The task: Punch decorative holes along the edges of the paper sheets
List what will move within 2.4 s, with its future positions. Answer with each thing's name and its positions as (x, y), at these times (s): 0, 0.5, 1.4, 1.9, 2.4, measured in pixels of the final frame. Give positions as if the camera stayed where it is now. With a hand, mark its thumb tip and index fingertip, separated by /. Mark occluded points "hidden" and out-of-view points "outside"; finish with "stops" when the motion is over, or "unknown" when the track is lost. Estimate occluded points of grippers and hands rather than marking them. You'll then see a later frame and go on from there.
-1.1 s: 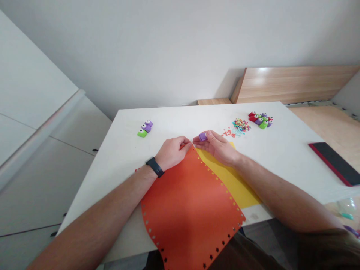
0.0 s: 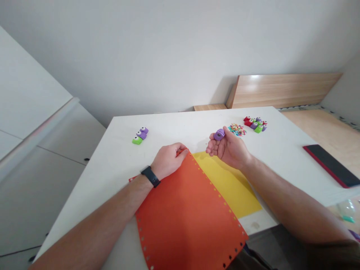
orange paper sheet with punched edges: (187, 216) (189, 215) (188, 190) (178, 180) (177, 171)
purple craft punch: (219, 134) (215, 136) (232, 123) (247, 135) (262, 148)
left hand: (188, 151)/(188, 153) (188, 150)/(188, 152) (169, 137)/(168, 138) (138, 144)/(139, 143) (128, 144)/(132, 143)
right hand: (224, 126)/(213, 139) (221, 127)/(213, 139) (241, 116)/(230, 124) (241, 138)/(244, 136) (253, 147)/(262, 136)

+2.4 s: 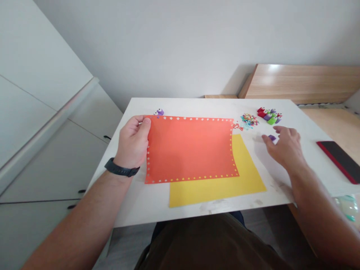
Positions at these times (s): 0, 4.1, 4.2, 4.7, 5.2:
left hand: (150, 119)/(152, 120) (185, 145)/(182, 139) stops
right hand: (264, 136)/(274, 127) (274, 144)/(272, 131) (233, 152)/(228, 137) (215, 144)/(211, 137) (240, 132)/(235, 128)

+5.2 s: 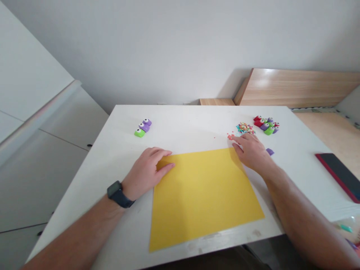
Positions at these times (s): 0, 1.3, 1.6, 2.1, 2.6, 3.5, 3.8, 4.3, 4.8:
stack of paper with yellow top sheet: (201, 194) (201, 194) (201, 195) (201, 197) (204, 196) (204, 194) (204, 195) (201, 187) (199, 186)
left hand: (173, 165)/(171, 155) (171, 164)/(169, 159) (171, 164)/(169, 159) (172, 165)/(168, 159) (168, 164)/(167, 153) (168, 161)/(166, 157) (168, 161)/(166, 157) (163, 156)/(162, 150) (162, 154)/(161, 148)
right hand: (236, 144)/(231, 139) (231, 146)/(229, 143) (228, 153)/(229, 151) (230, 154)/(230, 154) (232, 154)/(230, 152) (232, 154)/(230, 153) (230, 154)/(229, 153) (227, 152)/(228, 150) (227, 152)/(227, 151)

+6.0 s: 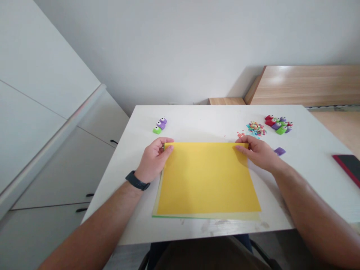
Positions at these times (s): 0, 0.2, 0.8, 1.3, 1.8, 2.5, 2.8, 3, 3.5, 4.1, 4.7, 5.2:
purple craft punch: (280, 151) (280, 151) (280, 151) (280, 151) (280, 151) (280, 151) (280, 151) (280, 151) (282, 143) (289, 136) (287, 134) (286, 136)
stack of paper with yellow top sheet: (207, 177) (204, 173) (212, 143) (211, 148) (208, 141) (200, 182) (204, 184) (204, 188) stops
left hand: (174, 147)/(174, 143) (170, 144)/(167, 137) (167, 151)/(167, 139) (176, 155)/(176, 143) (177, 155)/(177, 141) (177, 153)/(175, 149) (178, 154)/(175, 151) (178, 156)/(176, 153) (179, 157)/(177, 154) (179, 156)/(177, 154) stops
right hand: (238, 147)/(237, 144) (241, 148)/(234, 144) (267, 146)/(268, 138) (245, 156)/(243, 149) (242, 153)/(239, 142) (233, 152)/(236, 153) (249, 141)/(250, 141) (267, 144)/(276, 140) (276, 146)/(277, 142) (283, 136)/(285, 133) (284, 137)/(290, 131) (239, 131)/(242, 122)

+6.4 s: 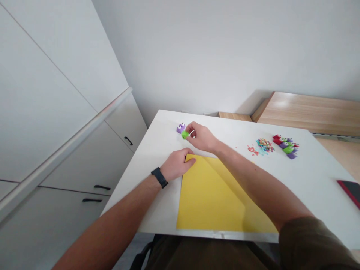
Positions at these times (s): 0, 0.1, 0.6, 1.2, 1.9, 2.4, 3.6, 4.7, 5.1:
stack of paper with yellow top sheet: (218, 194) (218, 194) (228, 193) (239, 193) stops
green craft punch: (185, 134) (193, 137) (224, 152) (228, 151) (226, 153) (226, 153) (227, 153) (224, 156) (222, 158)
left hand: (196, 159)/(194, 158) (196, 159)/(194, 157) (197, 158)/(196, 158) (209, 159)/(207, 158) (207, 160)/(206, 156) (207, 160)/(207, 156) (207, 161)/(203, 157) (208, 159)/(204, 160) (208, 160)/(204, 160)
right hand: (188, 138)/(185, 131) (196, 141)/(191, 130) (224, 156)/(221, 149) (225, 157)/(225, 152) (223, 157)/(225, 154) (223, 157)/(224, 154) (223, 158)/(224, 153) (219, 163)/(219, 154) (217, 164)/(219, 158)

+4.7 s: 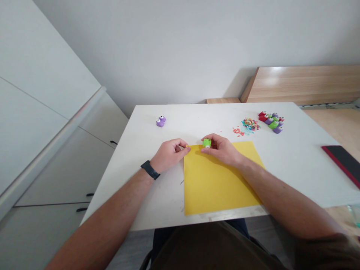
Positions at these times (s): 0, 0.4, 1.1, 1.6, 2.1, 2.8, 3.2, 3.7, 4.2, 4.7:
green craft punch: (207, 143) (205, 145) (206, 145) (206, 144) (202, 146) (196, 138) (192, 144) (192, 146) stops
left hand: (190, 148)/(188, 150) (191, 149)/(188, 150) (191, 149)/(189, 151) (190, 152)/(188, 152) (190, 152)/(189, 152) (191, 151)/(190, 150) (192, 152)/(191, 151) (192, 154)/(191, 149) (192, 152)/(189, 141) (191, 153)/(189, 142)
right hand: (202, 150)/(202, 142) (200, 152)/(204, 146) (201, 152)/(201, 143) (201, 152)/(202, 144) (200, 153)/(198, 143) (196, 143)/(193, 137) (194, 149)/(188, 140) (194, 152)/(189, 145) stops

